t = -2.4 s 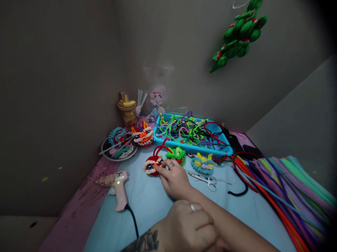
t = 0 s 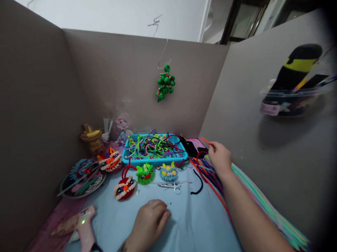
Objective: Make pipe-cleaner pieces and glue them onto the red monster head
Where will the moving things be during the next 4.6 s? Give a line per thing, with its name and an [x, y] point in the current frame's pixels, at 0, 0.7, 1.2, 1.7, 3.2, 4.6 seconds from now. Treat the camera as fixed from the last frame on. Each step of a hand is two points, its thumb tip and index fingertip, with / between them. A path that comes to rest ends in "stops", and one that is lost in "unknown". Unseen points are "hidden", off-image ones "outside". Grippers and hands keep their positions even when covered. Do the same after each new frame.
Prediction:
orange pipe cleaner: [210, 144] [215, 150] [175, 198] [170, 233] [160, 201] [169, 200]
dark red pipe cleaner: [201, 153] [201, 153] [201, 153] [201, 153] [208, 220] [209, 207]
left hand: [167, 213]/[170, 217] [164, 203]/[166, 201] [169, 200]/[174, 197] unknown
right hand: [213, 147]/[210, 145] [217, 118]/[217, 118] [178, 201]/[175, 203] [198, 202]/[194, 204] [206, 201]/[202, 202] [169, 195]/[173, 199]

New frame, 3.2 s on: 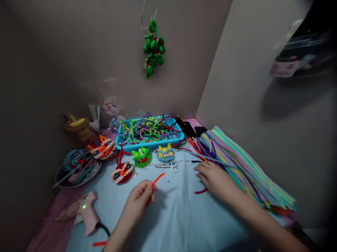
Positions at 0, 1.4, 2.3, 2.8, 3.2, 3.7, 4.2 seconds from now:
orange pipe cleaner: [155, 182] [165, 180] [163, 180] [163, 178] [162, 179] [163, 180] [161, 185]
dark red pipe cleaner: [203, 191] [204, 182] stops
left hand: [155, 184]/[156, 193] [167, 180]/[166, 184] [163, 178]/[164, 183] [165, 178]/[166, 180] [162, 177]/[163, 183] [165, 179]/[163, 184] [165, 178]/[162, 183]
right hand: [201, 176]/[197, 177] [164, 175]/[169, 178] [168, 176]/[165, 180] [163, 176]/[165, 180] [166, 177]/[161, 179] [168, 179]/[163, 183] [163, 178]/[166, 182]

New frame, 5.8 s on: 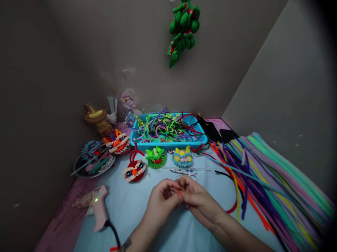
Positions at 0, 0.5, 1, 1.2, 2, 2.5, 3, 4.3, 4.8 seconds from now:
orange pipe cleaner: [181, 193] [179, 187] [177, 185] [178, 185] [138, 220] [179, 189] [177, 188] [181, 194] [178, 192]
left hand: [184, 195]/[180, 192] [179, 187]/[178, 191] [181, 187]/[179, 187] [181, 188]/[180, 188] [179, 198]/[188, 192] [176, 191]/[180, 190] [180, 187]/[177, 193] [179, 193]/[181, 191] [176, 193]/[180, 197]
right hand: [180, 194]/[182, 190] [182, 188]/[179, 190] [183, 188]/[177, 186] [182, 187]/[179, 187] [179, 195]/[182, 195] [179, 191]/[181, 194] [183, 193]/[175, 189] [181, 196]/[184, 197] [179, 194]/[184, 193]

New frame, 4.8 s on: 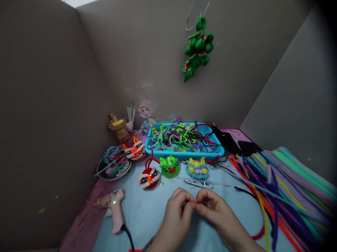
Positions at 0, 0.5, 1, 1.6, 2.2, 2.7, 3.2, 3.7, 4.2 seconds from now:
orange pipe cleaner: [194, 204] [197, 206] [199, 209] [201, 212] [197, 207] [197, 206] [186, 231] [199, 207] [198, 208]
left hand: [192, 205]/[197, 210] [198, 204]/[195, 209] [203, 211]/[198, 212] [201, 213]/[203, 211] [195, 208]/[199, 209] [201, 208]/[196, 212] [200, 209]/[195, 214] [203, 210]/[201, 211] [199, 208]/[199, 206]
right hand: [196, 206]/[200, 206] [201, 209]/[195, 208] [199, 208]/[202, 216] [199, 212]/[197, 208] [200, 208]/[197, 204] [200, 213]/[197, 212] [203, 212]/[193, 209] [205, 208]/[198, 209] [200, 205]/[202, 212]

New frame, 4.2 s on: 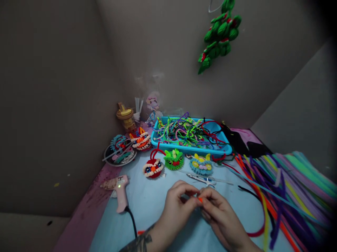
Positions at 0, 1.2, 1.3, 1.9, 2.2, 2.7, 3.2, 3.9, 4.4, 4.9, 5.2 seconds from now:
orange pipe cleaner: [200, 200] [191, 211] [198, 196] [198, 195] [198, 196] [199, 198] [196, 196] [199, 195] [199, 198] [197, 196] [200, 199]
left hand: [201, 200]/[202, 198] [205, 200]/[200, 203] [206, 201]/[202, 202] [204, 200]/[199, 202] [202, 201]/[201, 202] [200, 201]/[199, 200] [193, 195]/[197, 200] [204, 199]/[203, 200] [199, 199]/[199, 193] [199, 197]/[198, 201] [201, 201]/[200, 201]
right hand: [203, 197]/[203, 203] [205, 200]/[197, 198] [205, 198]/[197, 195] [203, 196]/[199, 199] [204, 197]/[199, 199] [199, 195]/[198, 202] [200, 195]/[197, 197] [205, 198]/[199, 196] [199, 195]/[199, 202] [202, 197]/[200, 197] [208, 202]/[198, 196]

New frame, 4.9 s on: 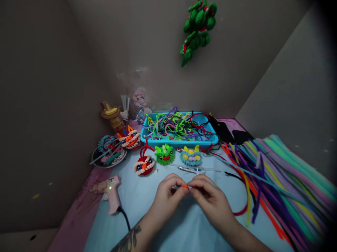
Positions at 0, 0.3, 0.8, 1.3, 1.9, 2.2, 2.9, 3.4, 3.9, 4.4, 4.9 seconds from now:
orange pipe cleaner: [186, 187] [188, 189] [187, 190] [192, 201] [187, 190] [188, 190] [187, 190] [190, 191] [189, 192] [186, 189] [190, 194]
left hand: [187, 188]/[187, 191] [190, 191]/[189, 192] [187, 191]/[188, 192] [192, 197]/[192, 195] [185, 190]/[189, 190] [187, 190]/[189, 193] [187, 189]/[188, 198] [192, 193]/[189, 193] [184, 193]/[191, 187] [188, 190]/[189, 192] [197, 200]/[191, 199]
right hand: [190, 188]/[188, 188] [196, 191]/[186, 187] [193, 190]/[188, 192] [192, 199]/[194, 200] [189, 184]/[194, 186] [194, 191]/[188, 190] [194, 194]/[186, 191] [191, 190]/[192, 196] [190, 190]/[188, 195] [195, 189]/[190, 182] [197, 198]/[189, 195]

